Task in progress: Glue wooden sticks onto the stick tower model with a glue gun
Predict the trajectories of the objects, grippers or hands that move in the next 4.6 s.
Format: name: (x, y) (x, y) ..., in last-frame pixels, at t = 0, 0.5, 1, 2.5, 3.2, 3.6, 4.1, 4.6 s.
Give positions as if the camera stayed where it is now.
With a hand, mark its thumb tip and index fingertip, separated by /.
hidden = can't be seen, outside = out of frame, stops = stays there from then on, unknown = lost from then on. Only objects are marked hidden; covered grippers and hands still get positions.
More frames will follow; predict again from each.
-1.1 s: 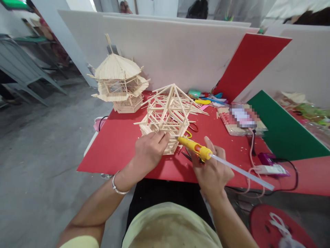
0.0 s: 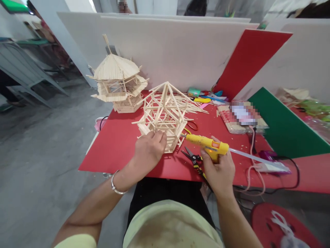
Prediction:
yellow hot glue gun: (211, 145) (230, 145) (227, 147) (229, 150) stops
thin wooden stick: hidden hidden hidden (156, 142) (159, 139) (173, 136) stops
left hand: (159, 140)/(164, 134) (159, 139)/(164, 136) (161, 139)/(165, 135) (150, 143)/(148, 139) (154, 143)/(155, 138) (163, 139)/(167, 135) (168, 139)/(172, 136) (168, 138)/(171, 135)
right hand: (203, 150)/(211, 140) (229, 151)/(233, 161) (226, 153)/(231, 149) (172, 138)/(170, 140) (170, 139)/(167, 138) (184, 143)/(186, 134) (182, 143)/(179, 139) (182, 143)/(178, 139)

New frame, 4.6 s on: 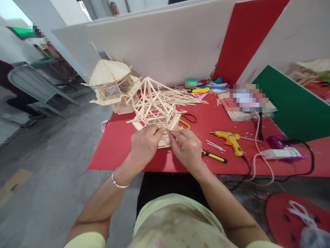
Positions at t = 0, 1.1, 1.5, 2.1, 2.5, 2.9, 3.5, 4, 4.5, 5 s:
black and yellow snips: (209, 155) (198, 155) (217, 155) (177, 146) (187, 150) (203, 158) (202, 156) (204, 157) (207, 158) (211, 159)
thin wooden stick: (166, 130) (164, 131) (163, 131) (157, 131) (168, 135) hidden hidden hidden (148, 137) (148, 138)
left hand: (158, 133)/(163, 130) (159, 133)/(165, 130) (159, 136)/(164, 131) (158, 137)/(164, 137) (164, 141)/(170, 138) (160, 128)/(163, 129) (160, 132)/(165, 132) (144, 143)/(143, 139) (144, 143)/(145, 140) (143, 143)/(144, 141)
right hand: (172, 136)/(170, 132) (203, 171)/(207, 151) (212, 168)/(220, 147) (185, 163)/(188, 134) (188, 162)/(188, 149) (209, 168)/(212, 152) (206, 166)/(212, 152) (205, 162)/(207, 153) (158, 133)/(155, 133) (158, 134)/(155, 133)

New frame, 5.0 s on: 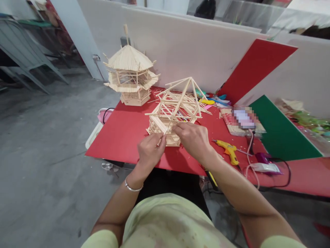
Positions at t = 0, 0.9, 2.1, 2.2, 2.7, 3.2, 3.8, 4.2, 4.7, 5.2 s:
black and yellow snips: (211, 177) (211, 177) (211, 177) (211, 177) (211, 177) (211, 177) (223, 163) (205, 145) (209, 152) (211, 156)
thin wooden stick: (168, 133) (168, 134) (171, 134) (174, 133) (187, 129) (186, 129) (183, 127) (187, 126) (201, 136) hidden
left hand: (164, 137)/(164, 136) (163, 137)/(163, 136) (164, 138)/(163, 132) (168, 138)/(171, 132) (179, 131)/(181, 128) (176, 130)/(179, 128) (179, 132)/(186, 128) (185, 133)/(193, 132) (193, 140)/(201, 140) (178, 129)/(177, 131)
right hand: (179, 131)/(174, 130) (178, 131)/(176, 132) (184, 144)/(177, 134) (184, 153)/(179, 144) (194, 138)/(192, 133) (196, 140)/(193, 134) (218, 173)/(225, 156) (200, 162)/(210, 135) (203, 165)/(206, 148) (211, 166)/(216, 155)

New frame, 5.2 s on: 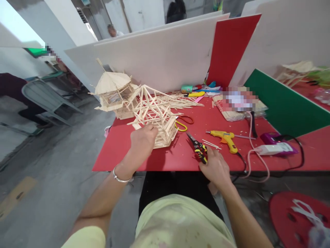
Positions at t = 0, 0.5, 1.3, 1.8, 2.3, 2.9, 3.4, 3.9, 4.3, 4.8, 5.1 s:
black and yellow snips: (200, 149) (199, 151) (193, 149) stops
thin wooden stick: hidden hidden (145, 136) (145, 135) (144, 135) (143, 135) (153, 131) (155, 130) stops
left hand: (153, 132)/(156, 133) (153, 133)/(158, 134) (142, 142)/(144, 137) (142, 141)/(143, 137) (142, 142)/(143, 137) (141, 142)/(142, 136) (155, 145)/(150, 133) (154, 142)/(151, 132) (154, 142)/(151, 132) (155, 143)/(151, 132) (153, 150)/(152, 141)
right hand: (204, 160)/(208, 147) (203, 161)/(207, 147) (153, 135)/(150, 134) (153, 133)/(153, 134) (151, 135)/(152, 135) (153, 135)/(148, 132) (164, 140)/(157, 128) (164, 142)/(160, 128) (162, 141)/(159, 129) (162, 143)/(159, 129) (164, 150)/(164, 135)

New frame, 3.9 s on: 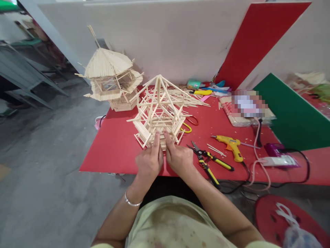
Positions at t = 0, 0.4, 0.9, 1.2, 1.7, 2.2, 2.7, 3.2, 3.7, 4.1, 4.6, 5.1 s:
left hand: (159, 147)/(156, 134) (159, 146)/(157, 134) (159, 147)/(156, 133) (157, 156)/(156, 145) (147, 147)/(147, 142) (172, 159)/(171, 145) (148, 143)/(144, 138) (159, 149)/(155, 142) (156, 150)/(153, 144) (158, 148)/(157, 147) (155, 155)/(155, 150) (166, 163)/(169, 159)
right hand: (170, 146)/(167, 130) (168, 145)/(166, 132) (168, 147)/(166, 131) (170, 156)/(172, 140) (171, 154)/(169, 142) (182, 141)/(183, 126) (178, 148)/(179, 138) (180, 139)/(175, 137) (181, 143)/(179, 134) (185, 153)/(183, 153) (224, 149)/(223, 151) (216, 147)/(220, 148)

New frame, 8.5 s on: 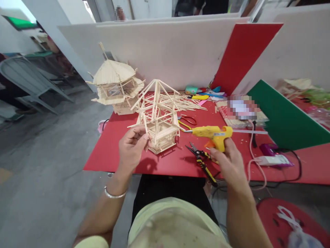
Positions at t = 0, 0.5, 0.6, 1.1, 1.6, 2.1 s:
yellow hot glue gun: (216, 134) (181, 129) stops
thin wooden stick: (145, 126) (139, 132) (138, 134) (138, 132) (146, 135) (156, 130)
left hand: (149, 134)/(146, 129) (144, 137)/(142, 137) (145, 137)/(142, 137) (143, 133)/(142, 130) (150, 136)/(150, 133) (156, 134)/(158, 128)
right hand: (210, 146)/(213, 142) (182, 138)/(187, 133) (182, 138)/(187, 131) (181, 138)/(185, 132) stops

